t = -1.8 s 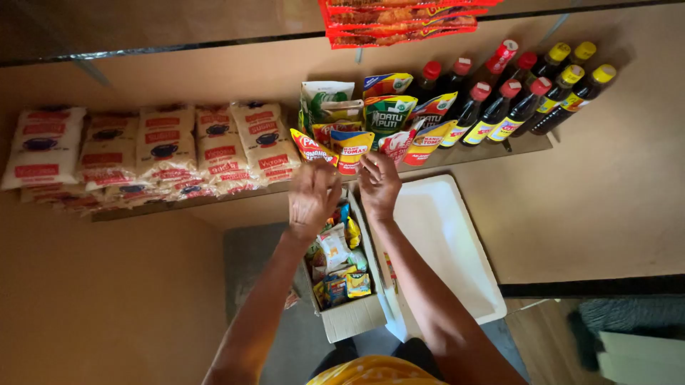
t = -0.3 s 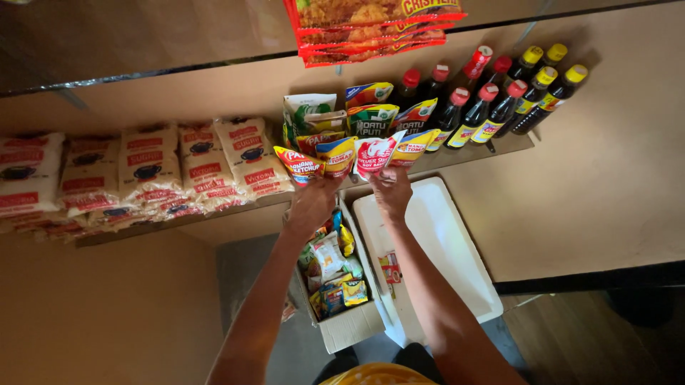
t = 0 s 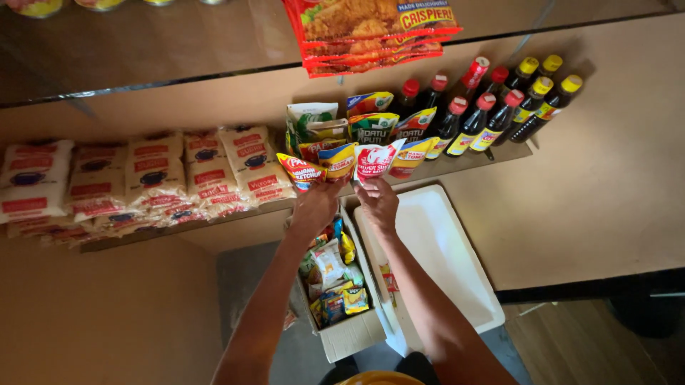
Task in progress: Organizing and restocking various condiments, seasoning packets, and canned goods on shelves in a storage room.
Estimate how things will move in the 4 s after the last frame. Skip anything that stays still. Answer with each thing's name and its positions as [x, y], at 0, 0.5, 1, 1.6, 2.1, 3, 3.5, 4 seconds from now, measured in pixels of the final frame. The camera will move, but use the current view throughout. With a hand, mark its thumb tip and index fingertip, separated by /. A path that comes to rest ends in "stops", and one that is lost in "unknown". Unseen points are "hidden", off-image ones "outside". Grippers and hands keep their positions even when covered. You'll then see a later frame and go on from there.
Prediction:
left hand: [334, 198]/[343, 179] [338, 201]/[342, 179] [335, 203]/[337, 187] [332, 207]/[336, 192] [335, 206]/[334, 196] [339, 208]/[339, 196] [365, 227]/[372, 212] [434, 265]/[446, 245]
right hand: [356, 187]/[363, 182] [342, 194]/[344, 180] [343, 198]/[343, 182] [339, 198]/[333, 181] [334, 203]/[331, 179] [342, 204]/[336, 181] [373, 225]/[376, 204] [460, 257]/[465, 240]

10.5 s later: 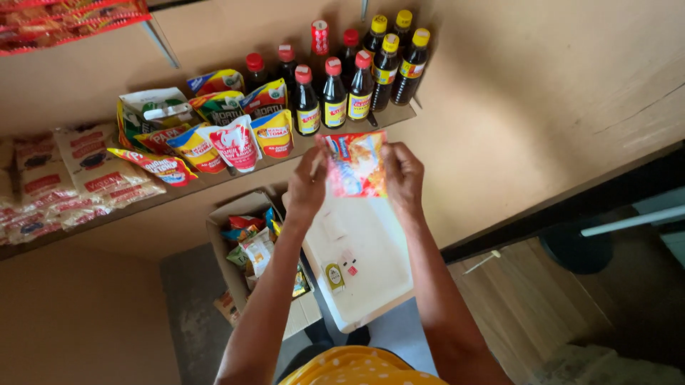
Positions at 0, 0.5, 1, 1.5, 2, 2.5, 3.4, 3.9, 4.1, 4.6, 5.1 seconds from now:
red Crispy Fry packet: [356, 165] [352, 173] [356, 177] [344, 171] [357, 162] [359, 162] [364, 170] [361, 163] [363, 159] [348, 123] [376, 131]
left hand: [325, 161]/[319, 147] [337, 175]/[343, 161] [331, 156]/[323, 170] [321, 145]/[334, 157] [324, 148]/[321, 159] [328, 147]/[327, 154] [343, 150]/[343, 147] [331, 133]/[342, 135] [332, 132]/[343, 138] [334, 141]/[337, 132] [375, 170]/[368, 132]
right hand: [383, 148]/[381, 161] [393, 142]/[379, 137] [383, 141]/[374, 146] [365, 165]/[372, 140] [383, 148]/[374, 145] [387, 148]/[388, 148] [394, 146]/[381, 147] [396, 135]/[381, 136] [402, 132]/[388, 135] [382, 133]/[377, 134] [388, 128]/[373, 126]

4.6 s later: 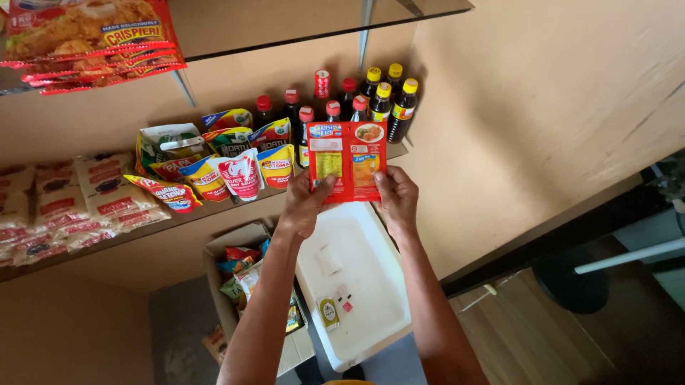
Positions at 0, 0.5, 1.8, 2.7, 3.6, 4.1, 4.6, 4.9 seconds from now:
red Crispy Fry packet: [348, 161] [373, 170] [351, 181] [363, 187] [124, 12] outside outside [99, 0]
left hand: [335, 177]/[337, 169] [372, 205]/[366, 171] [326, 155]/[332, 160] [335, 184]/[340, 166] [58, 40]/outside outside outside outside
right hand: [379, 171]/[374, 172] [384, 167]/[370, 165] [379, 174]/[377, 184] [380, 179]/[395, 157] [198, 33]/outside outside outside outside

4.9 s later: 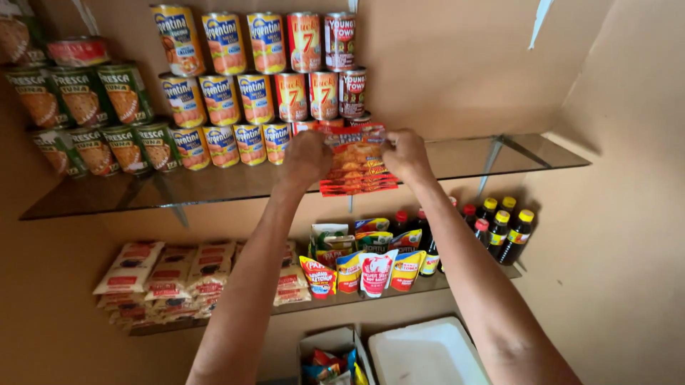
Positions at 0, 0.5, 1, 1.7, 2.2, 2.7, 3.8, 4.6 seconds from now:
red Crispy Fry packet: [354, 151] [358, 169] [362, 155] [298, 160] [269, 162] [216, 164] [153, 168] [145, 168]
stack of red Crispy Fry packets: [358, 179] [358, 179] [366, 174] [300, 181] [268, 180] [208, 183] [141, 184] [133, 178]
left hand: [325, 147]/[324, 146] [351, 154]/[340, 136] [341, 151]/[338, 154] [263, 163]/[267, 162] [233, 164]/[239, 169] [173, 168]/[179, 175] [95, 169]/[107, 166] [125, 186]/[114, 168]
right hand: [385, 145]/[379, 139] [364, 152]/[363, 157] [388, 150]/[381, 147] [331, 153]/[321, 148] [291, 161]/[290, 155] [224, 161]/[217, 147] [155, 165]/[147, 156] [159, 142]/[149, 151]

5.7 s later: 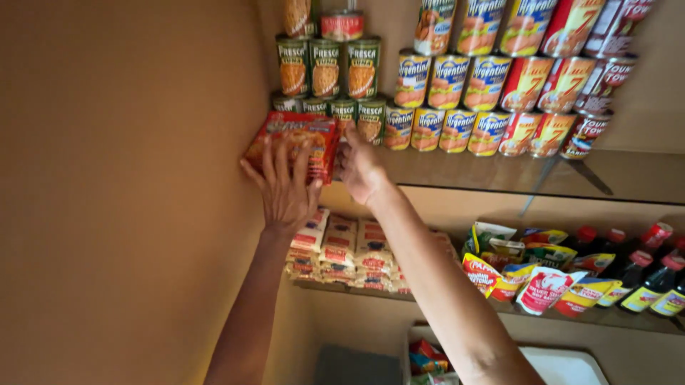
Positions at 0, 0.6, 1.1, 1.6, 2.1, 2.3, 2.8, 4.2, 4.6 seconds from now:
red Crispy Fry packet: [298, 141] [278, 144] [278, 144] hidden hidden hidden hidden hidden hidden
stack of red Crispy Fry packets: [294, 152] [275, 158] [275, 158] hidden hidden hidden hidden hidden hidden
left hand: [319, 177]/[304, 145] [398, 178]/[386, 137] outside outside outside outside outside outside outside
right hand: [352, 123]/[333, 131] [432, 142]/[428, 125] outside outside outside outside outside outside outside

